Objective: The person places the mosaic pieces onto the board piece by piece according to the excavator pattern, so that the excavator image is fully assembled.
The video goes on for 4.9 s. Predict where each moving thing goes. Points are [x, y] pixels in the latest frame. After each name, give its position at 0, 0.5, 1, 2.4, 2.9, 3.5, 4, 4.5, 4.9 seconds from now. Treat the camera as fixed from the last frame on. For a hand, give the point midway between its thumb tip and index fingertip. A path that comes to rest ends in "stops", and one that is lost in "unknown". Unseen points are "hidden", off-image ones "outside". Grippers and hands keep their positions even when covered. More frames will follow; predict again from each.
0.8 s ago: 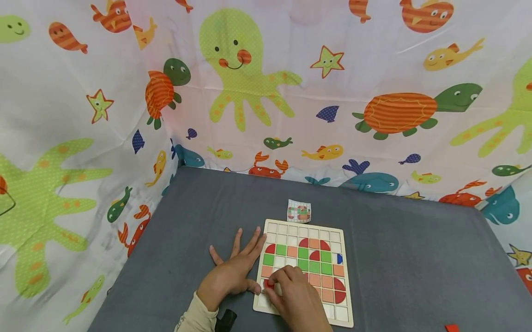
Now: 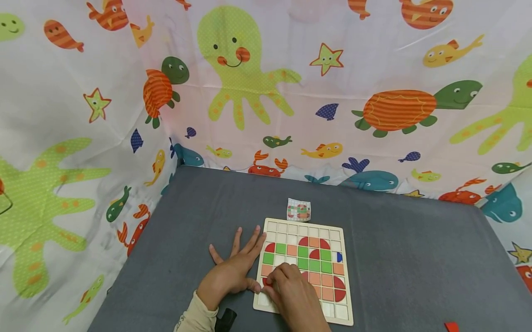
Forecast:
red quarter-circle mosaic piece: [451, 326] [451, 326] [451, 326] hidden hidden [410, 302] [321, 277] [282, 283] [279, 285]

